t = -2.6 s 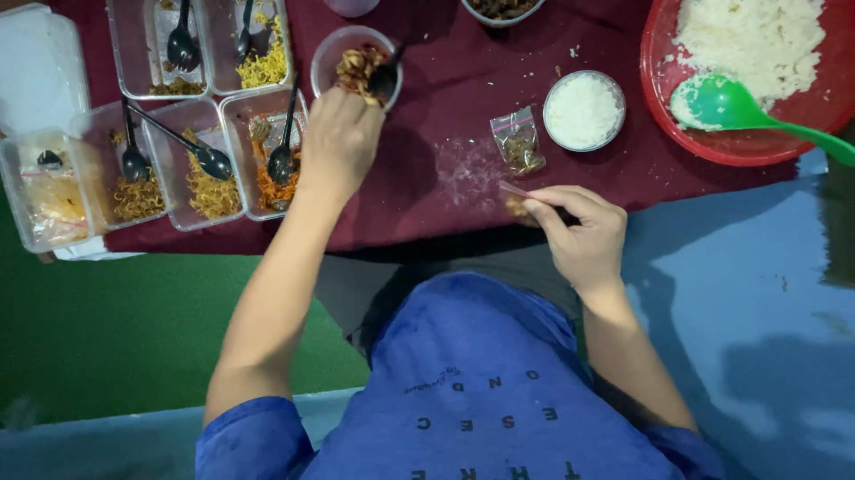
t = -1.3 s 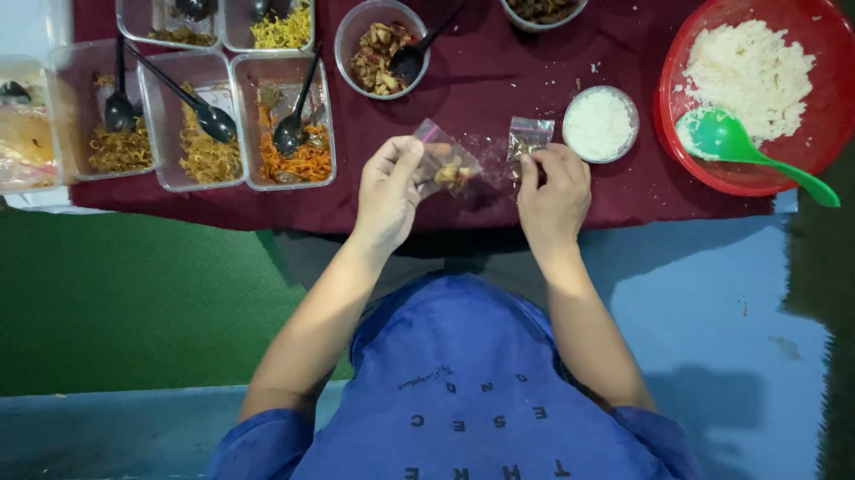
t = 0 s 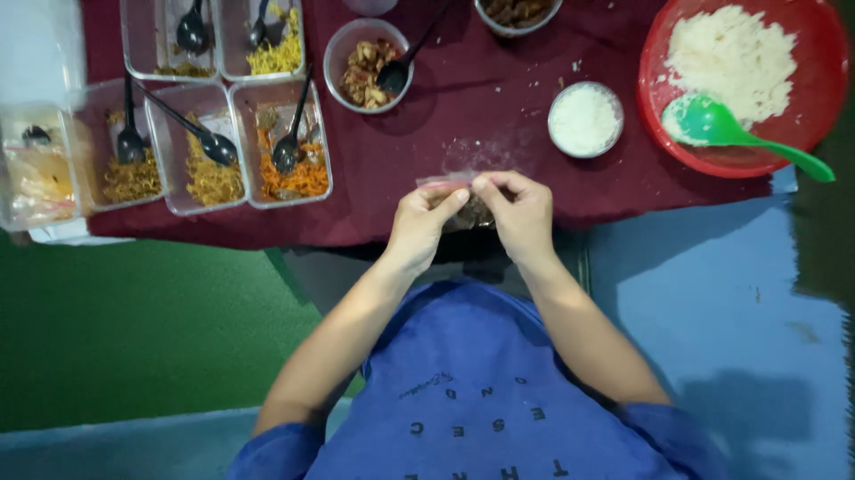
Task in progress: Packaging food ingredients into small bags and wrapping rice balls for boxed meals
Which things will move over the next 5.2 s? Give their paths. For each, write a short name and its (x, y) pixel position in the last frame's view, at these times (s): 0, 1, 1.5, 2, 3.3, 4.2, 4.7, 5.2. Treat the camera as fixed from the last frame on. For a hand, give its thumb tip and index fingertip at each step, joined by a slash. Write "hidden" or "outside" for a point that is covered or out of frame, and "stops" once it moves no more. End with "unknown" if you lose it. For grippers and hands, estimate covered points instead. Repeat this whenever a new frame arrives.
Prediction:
small zip bag of orange-brown fried pieces: (448, 203) (405, 205) (427, 147) (458, 102) outside outside outside outside
small zip bag of dark green-brown relish: (474, 205) (424, 197) (452, 136) (494, 87) outside outside stops
clear plastic rice mold cup: (585, 120) (578, 124) (572, 125) (590, 113) outside outside outside outside
round portion of white rice: (585, 119) (576, 123) (571, 124) (589, 113) outside outside outside outside
left hand: (472, 190)/(467, 182) (411, 182)/(411, 179) (436, 125)/(440, 120) (476, 69)/(485, 62) outside outside outside outside
right hand: (473, 181)/(480, 176) (536, 147)/(625, 98) (532, 145)/(624, 98) (548, 140)/(653, 82) outside outside outside outside

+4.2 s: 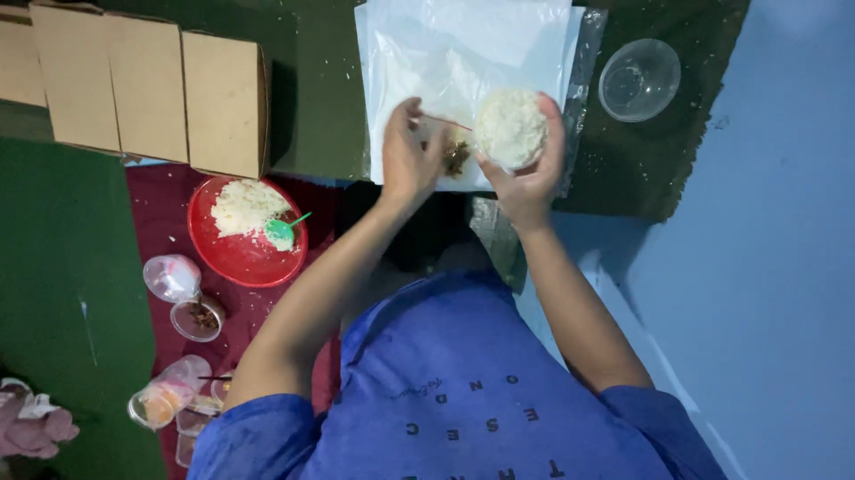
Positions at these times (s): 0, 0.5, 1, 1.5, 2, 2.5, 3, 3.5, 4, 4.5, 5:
small zip bag of orange-brown fried pieces: (433, 147) (436, 139) (436, 139) (439, 156) (427, 161) (367, 113) (351, 99) (351, 99) (351, 99) (352, 95) (362, 116)
small zip bag of dark green-brown relish: (454, 151) (458, 146) (458, 146) (459, 156) (449, 158) (391, 103) (386, 101) (386, 101) (386, 101) (386, 101) (381, 107)
clear plastic rice mold cup: (512, 131) (526, 157) (531, 145) (545, 126) (545, 126) (550, 128) (519, 118) (469, 92) stops
round portion of white rice: (510, 128) (526, 155) (532, 142) (545, 124) (544, 123) (549, 125) (517, 120) (469, 92) stops
left hand: (446, 127)/(423, 100) (413, 81)/(464, 72) (442, 92)/(453, 72) (458, 124)/(466, 120) (453, 131)/(450, 133) (397, 72)/(388, 56) (445, 183)/(454, 161) (445, 184)/(457, 162) (444, 182)/(453, 160) (343, 99)/(342, 73) (362, 93)/(364, 92)
right hand: (472, 152)/(551, 104) (494, 177)/(553, 134) (495, 163)/(555, 126) (513, 143)/(575, 97) (515, 144)/(575, 102) (515, 147)/(587, 102) (492, 147)/(529, 77) (454, 123)/(464, 59) (449, 137)/(458, 81) (399, 118)/(409, 66) (380, 89)/(380, 89)

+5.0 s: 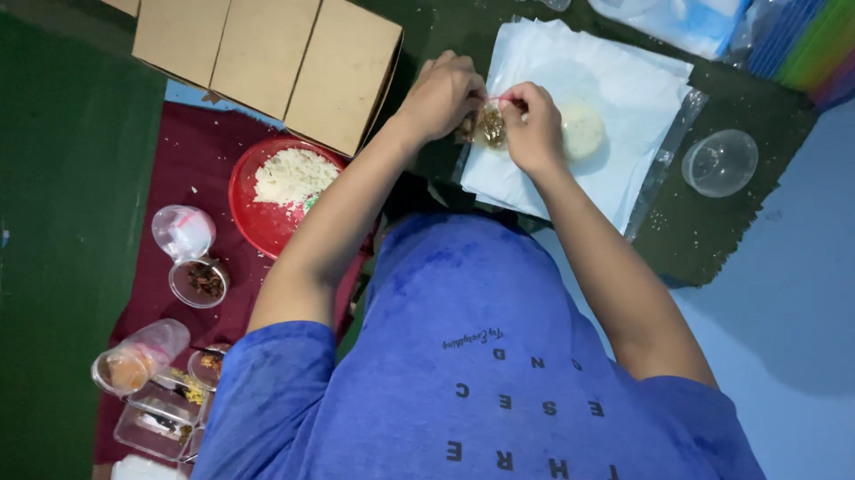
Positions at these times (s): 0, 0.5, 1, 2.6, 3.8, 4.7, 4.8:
small zip bag of orange-brown fried pieces: (466, 124) (454, 140) (461, 150) (458, 81) (479, 143) (465, 125) (457, 119)
small zip bag of dark green-brown relish: (493, 121) (475, 141) (482, 151) (476, 74) (498, 146) (479, 126) (472, 120)
brown cardboard meal box: hidden hidden hidden hidden (446, 85) (406, 85) (407, 84)
left hand: (480, 103)/(481, 102) (407, 105)/(389, 79) (379, 105)/(342, 76) unknown
right hand: (504, 105)/(503, 105) (468, 138)/(467, 131) (474, 150)/(473, 145) (495, 86)/(499, 75) (499, 127)/(501, 126) (478, 115)/(477, 120) (476, 108)/(474, 113)

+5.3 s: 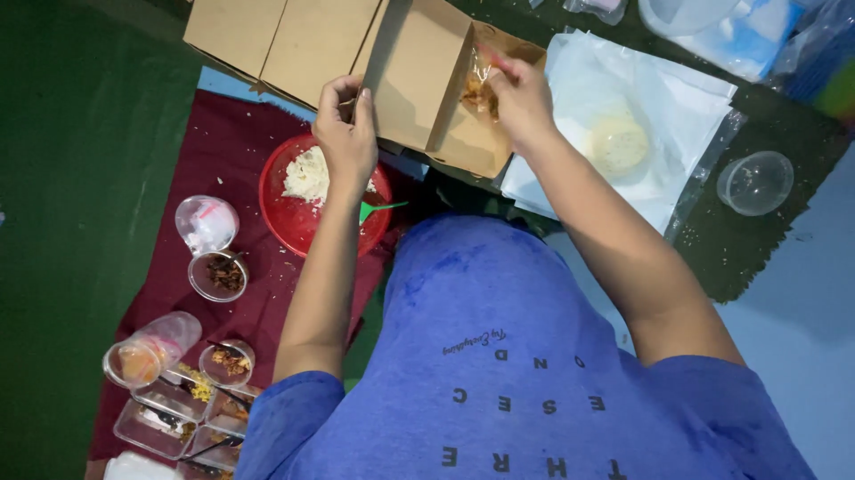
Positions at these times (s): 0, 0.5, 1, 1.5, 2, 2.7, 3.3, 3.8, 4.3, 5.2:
small zip bag of orange-brown fried pieces: (478, 87) (483, 81) (495, 60) (484, 79) stops
small zip bag of dark green-brown relish: (492, 83) (507, 82) (514, 69) (503, 85) stops
clear plastic rice mold cup: (620, 144) (620, 144) (628, 147) (632, 146) (625, 150) (628, 151) (622, 153) (638, 152) (623, 158) (620, 155)
round portion of white rice: (620, 144) (620, 144) (628, 147) (634, 146) (628, 150) (633, 152) (628, 154) (646, 153) (632, 160) (630, 157)
left hand: (362, 93)/(361, 85) (439, 106)/(438, 98) (509, 113)/(516, 99) (551, 145)/(568, 127) (601, 187)/(613, 122) (610, 186)/(631, 126) (609, 186)/(628, 126) (623, 186)/(633, 114) (619, 164)/(601, 133) (627, 149)/(603, 136)
right hand: (496, 71)/(493, 56) (570, 97)/(575, 78) (621, 171)/(621, 164) (620, 179)/(652, 152) (630, 169)/(657, 143) (611, 184)/(649, 139) (603, 182)/(645, 144) (620, 180)/(667, 137) (636, 166)/(643, 147) (628, 157)/(638, 140)

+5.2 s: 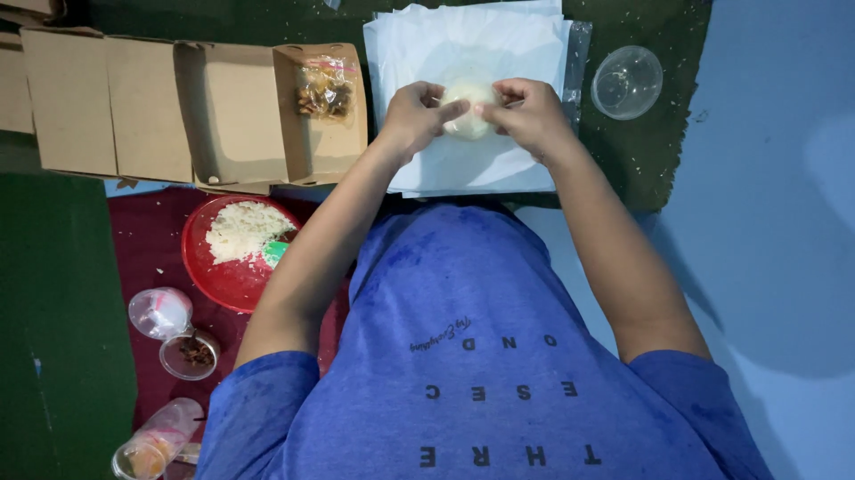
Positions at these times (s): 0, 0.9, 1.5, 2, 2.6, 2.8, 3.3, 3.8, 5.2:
clear plastic rice mold cup: (469, 109) (471, 105) (469, 103) (466, 101) (468, 95) (471, 82) (503, 82) (620, 133) (621, 143)
left hand: (469, 103)/(450, 97) (471, 99)/(447, 90) (466, 105)/(441, 98) (473, 139)/(442, 75) (466, 130)/(440, 65) (467, 113)/(456, 65) (482, 66)/(480, 79) (446, 188)/(445, 148) (453, 115)/(448, 116)
right hand: (477, 109)/(486, 88) (478, 98)/(491, 87) (476, 97)/(493, 112) (477, 96)/(500, 104) (484, 77)/(488, 85) (493, 75)/(502, 53) (535, 83)/(532, 71) (632, 154)/(628, 155) (507, 110)/(506, 110)

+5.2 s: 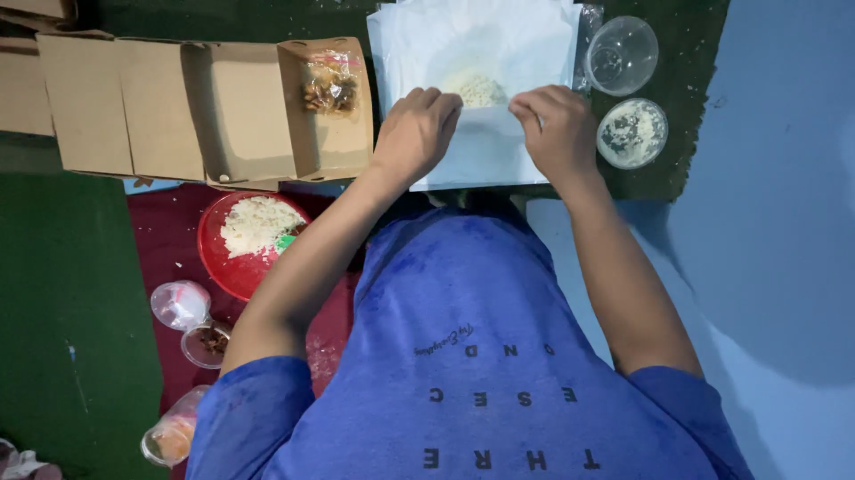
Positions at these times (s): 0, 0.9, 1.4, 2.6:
white wrapping paper sheet: (477, 87) (476, 68) (479, 68) (465, 103)
left hand: (458, 110)/(453, 112) (450, 21)/outside (455, 47)/(451, 49) (456, 97)/(445, 92)
right hand: (513, 104)/(512, 104) (484, 137)/(474, 99) (486, 127)/(473, 95) (473, 136)/(467, 98)

